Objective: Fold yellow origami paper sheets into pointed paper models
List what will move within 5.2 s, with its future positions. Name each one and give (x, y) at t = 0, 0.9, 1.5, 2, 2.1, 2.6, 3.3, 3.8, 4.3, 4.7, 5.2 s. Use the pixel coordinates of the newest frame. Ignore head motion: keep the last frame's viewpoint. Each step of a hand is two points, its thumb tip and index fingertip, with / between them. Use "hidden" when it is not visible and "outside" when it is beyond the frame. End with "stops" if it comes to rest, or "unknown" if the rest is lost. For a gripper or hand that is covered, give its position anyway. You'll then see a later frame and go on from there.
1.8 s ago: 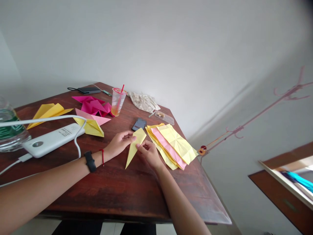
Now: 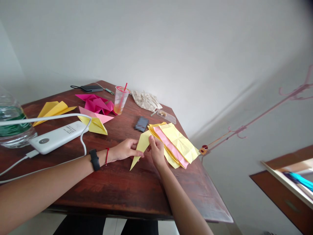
pointed pale yellow paper model: (142, 145) (149, 135) (152, 133) (155, 132) stops
left hand: (145, 157)/(147, 150) (145, 153)/(144, 152) (144, 150)/(143, 152) (144, 150)/(142, 153) (145, 148)/(142, 153) (145, 147)/(143, 153) (145, 149)/(143, 154) (145, 151)/(141, 155) (145, 149)/(142, 155) (146, 151)/(143, 156) (145, 152)/(140, 157)
right hand: (151, 136)/(149, 148) (150, 136)/(150, 147) (144, 139)/(145, 149) (148, 137)/(148, 149) (149, 137)/(149, 149) (142, 141)/(144, 151) (141, 143)/(145, 155) (142, 143)/(145, 156) (141, 142)/(144, 155) (141, 143)/(142, 154) (145, 139)/(145, 153)

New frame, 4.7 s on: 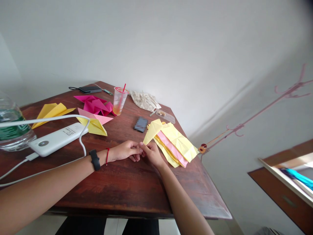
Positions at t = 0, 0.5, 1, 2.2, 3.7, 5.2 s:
pointed pale yellow paper model: (153, 130) (153, 131) (154, 135) (153, 133) (142, 135) (132, 122)
left hand: (146, 151)/(143, 156) (145, 152)/(140, 157) (146, 155)/(139, 159) (144, 143)/(140, 149) (146, 147)/(138, 152) (134, 132)/(130, 128)
right hand: (140, 143)/(141, 154) (145, 139)/(145, 153) (150, 137)/(147, 149) (153, 134)/(151, 147) (162, 132)/(155, 143) (163, 130)/(150, 136)

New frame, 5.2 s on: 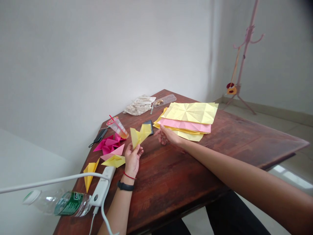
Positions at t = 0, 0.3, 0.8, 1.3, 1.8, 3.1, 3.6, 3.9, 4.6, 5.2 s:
pointed pale yellow paper model: (140, 135) (109, 150) (110, 155) stops
creased pale yellow paper sheet: (190, 112) (190, 112) (190, 112) (190, 112) (190, 112) (188, 113) (180, 111) (158, 109) (142, 130) (152, 140)
left hand: (140, 145)/(136, 144) (115, 143)/(124, 141) (159, 157)/(155, 142) (169, 173)/(162, 146) (164, 167)/(164, 147) (152, 155)/(156, 152) (151, 154)/(155, 152) (149, 152)/(152, 148) (137, 145)/(142, 141) (133, 145)/(137, 141)
right hand: (159, 123)/(156, 136) (156, 128)/(155, 139) (152, 141)/(153, 147) (147, 167)/(143, 162) (146, 165)/(147, 161) (173, 130)/(176, 125) (170, 126)/(173, 117) (160, 127)/(159, 121) (161, 127)/(155, 131) (164, 126)/(165, 129)

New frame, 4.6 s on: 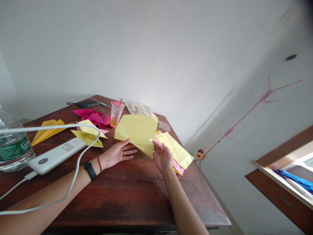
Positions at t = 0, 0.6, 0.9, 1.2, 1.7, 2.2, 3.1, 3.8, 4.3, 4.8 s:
creased pale yellow paper sheet: (137, 132) (137, 146) (139, 151) (137, 152) (134, 150) (135, 151) (139, 148) (143, 143) (141, 137) (141, 137)
left hand: (131, 141)/(133, 140) (126, 138)/(129, 137) (126, 139)/(128, 138) (125, 140)/(127, 139) (131, 140)/(132, 144) (131, 141)/(130, 144) (135, 149)/(133, 143) (134, 150)/(135, 146) (132, 141)/(129, 144) (132, 142)/(129, 144)
right hand: (162, 143)/(155, 143) (159, 143)/(158, 147) (153, 143)/(145, 145) (148, 147)/(145, 149) (144, 149)/(144, 150) (146, 148)/(144, 151) (146, 150)/(148, 147) (151, 144)/(149, 143) (148, 152)/(150, 136) (149, 146)/(147, 149)

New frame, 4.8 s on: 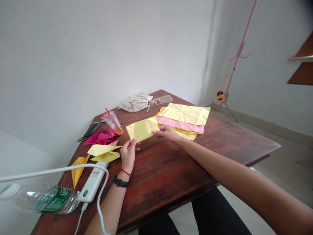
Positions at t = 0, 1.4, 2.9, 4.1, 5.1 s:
creased pale yellow paper sheet: (143, 129) (145, 137) (148, 134) (133, 135) (139, 134)
left hand: (136, 140)/(136, 142) (142, 141)/(145, 139) (144, 144)/(149, 146) (136, 143)/(133, 139) (149, 147)/(149, 143)
right hand: (152, 132)/(155, 135) (151, 133)/(155, 137) (158, 126)/(152, 132) (149, 146)/(155, 120) (152, 134)/(158, 129)

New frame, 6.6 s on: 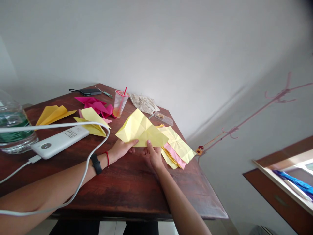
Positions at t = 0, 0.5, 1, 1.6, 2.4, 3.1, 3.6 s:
creased pale yellow paper sheet: (141, 131) (139, 130) (144, 135) (151, 136) (145, 138) (143, 135) (146, 134)
left hand: (139, 141)/(137, 144) (138, 141)/(138, 143) (142, 150)/(142, 152) (131, 147)/(143, 134) (140, 142)/(131, 123) (142, 144)/(139, 137) (145, 152)/(142, 149)
right hand: (147, 141)/(146, 151) (161, 137)/(151, 149) (148, 141)/(147, 138) (153, 139)/(153, 136) (144, 146)/(144, 138) (143, 144)/(143, 139) (147, 143)/(145, 138)

